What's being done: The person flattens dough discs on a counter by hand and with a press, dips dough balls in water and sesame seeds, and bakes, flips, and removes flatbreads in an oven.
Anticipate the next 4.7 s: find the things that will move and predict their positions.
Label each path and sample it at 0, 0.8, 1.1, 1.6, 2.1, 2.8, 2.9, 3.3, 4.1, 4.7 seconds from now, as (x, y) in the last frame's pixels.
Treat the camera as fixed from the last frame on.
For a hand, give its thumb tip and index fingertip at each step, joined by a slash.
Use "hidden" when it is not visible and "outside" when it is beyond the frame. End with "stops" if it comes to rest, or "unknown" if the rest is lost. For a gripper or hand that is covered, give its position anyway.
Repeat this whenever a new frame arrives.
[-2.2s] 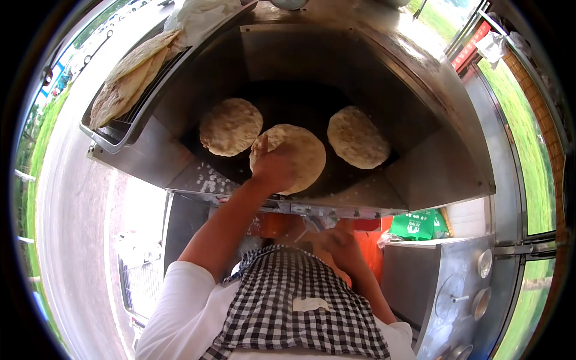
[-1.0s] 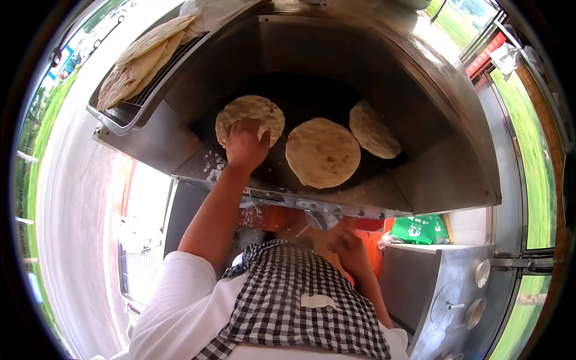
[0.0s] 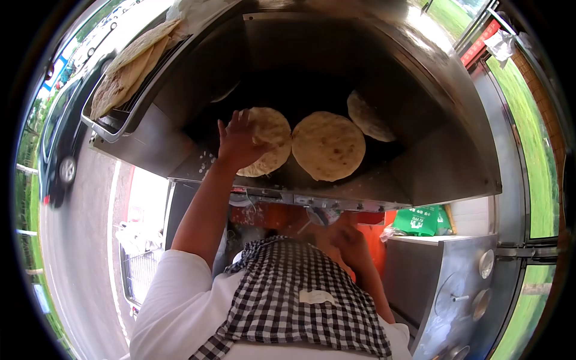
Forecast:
round flatbread: (259, 141) (272, 144) (274, 144) (281, 141) (283, 146) (295, 154) (296, 155) (350, 136) stops
round flatbread: (225, 92) (225, 92) (225, 92) (225, 92) (225, 92) (225, 92) (225, 92) (225, 92) (218, 124) (242, 132)
left hand: (263, 148)/(258, 123) (265, 149)/(265, 125) (267, 146)/(268, 129) (262, 165)/(260, 148) (264, 173)/(263, 155) (275, 178)/(274, 162) (276, 178)/(274, 163) (275, 177)/(275, 158) (240, 134)/(231, 120) (255, 144)/(260, 132)
right hand: (333, 232)/(332, 232) (334, 235)/(332, 234) (333, 234)/(331, 234) (339, 235)/(338, 235) (335, 233)/(333, 233) (335, 240)/(334, 238) (336, 240)/(333, 237) (338, 241)/(335, 237) (336, 236)/(334, 236) (337, 243)/(336, 241)

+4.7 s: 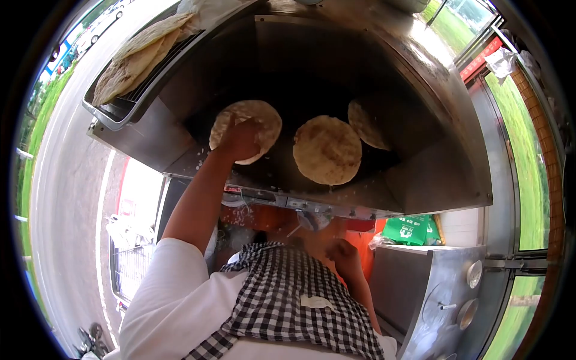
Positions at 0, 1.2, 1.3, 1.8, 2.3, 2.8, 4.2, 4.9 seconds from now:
round flatbread: (246, 131) (279, 147) (281, 148) (288, 149) (298, 148) (351, 151) stops
left hand: (255, 145)/(260, 133) (269, 151)/(272, 133) (270, 151)/(272, 133) (259, 157)/(256, 138) (254, 150)/(254, 138) (269, 166)/(271, 162) (297, 192)/(297, 178) (302, 194)/(304, 178)
right hand: (330, 247)/(329, 246) (328, 247)/(326, 246) (328, 246)/(327, 245) (330, 244)/(327, 241) (333, 242)/(330, 239) (334, 240)/(330, 239) (352, 245)/(348, 240) (350, 249)/(347, 248)

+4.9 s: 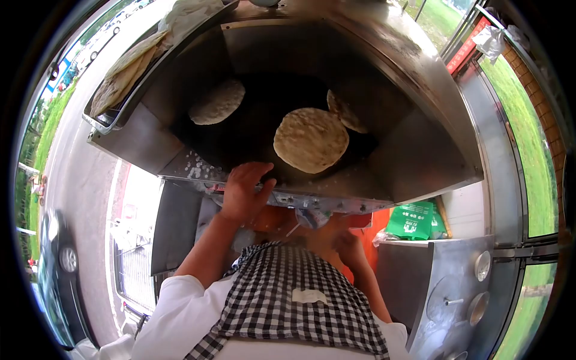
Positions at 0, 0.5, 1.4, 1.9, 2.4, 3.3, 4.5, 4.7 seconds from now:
left hand: (270, 182)/(270, 166) (228, 187)/(226, 173) (224, 187)/(222, 172) (225, 190)/(222, 176) (225, 192)/(222, 179) (216, 197)/(211, 184) (231, 194)/(225, 181) (230, 187)/(224, 173)
right hand: (335, 241)/(333, 240) (310, 240)/(309, 242) (304, 241)/(301, 238) (302, 241)/(303, 240) (305, 239)/(305, 240) (314, 237)/(314, 234) (353, 247)/(352, 252) (351, 252)/(352, 259)

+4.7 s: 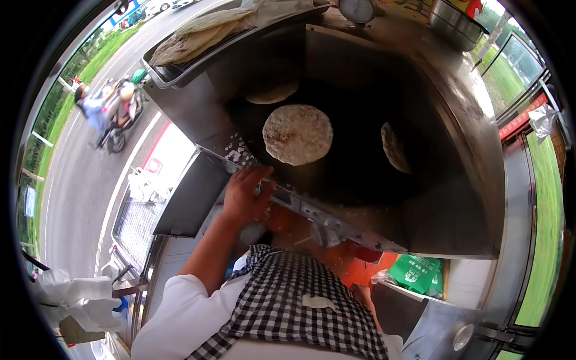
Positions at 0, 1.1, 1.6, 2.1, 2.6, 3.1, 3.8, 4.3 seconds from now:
pale round flatbread: (272, 93) (272, 93) (272, 93) (272, 93) (272, 93) (264, 112) (265, 118) (262, 127)
left hand: (270, 186)/(269, 171) (238, 162)/(238, 150) (237, 162)/(236, 150) (243, 164)/(243, 150) (258, 164)/(259, 150) (270, 139)/(269, 126) (282, 122)/(275, 111) (274, 143)/(283, 128)
right hand: (351, 282)/(350, 289) (336, 282)/(333, 288) (331, 287)/(328, 292) (329, 291)/(327, 297) (332, 295)/(329, 300) (338, 294)/(335, 298) (326, 291)/(322, 296) (313, 296)/(310, 299)

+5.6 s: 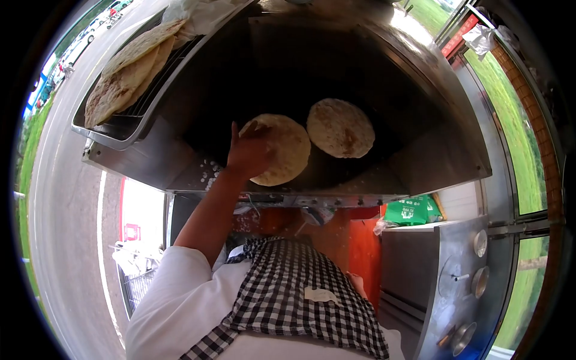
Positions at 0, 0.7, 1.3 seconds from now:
pale round flatbread: (275, 149) (281, 151) (286, 154)
left hand: (271, 153)/(268, 130) (261, 150)/(258, 131) (267, 178)/(270, 162)

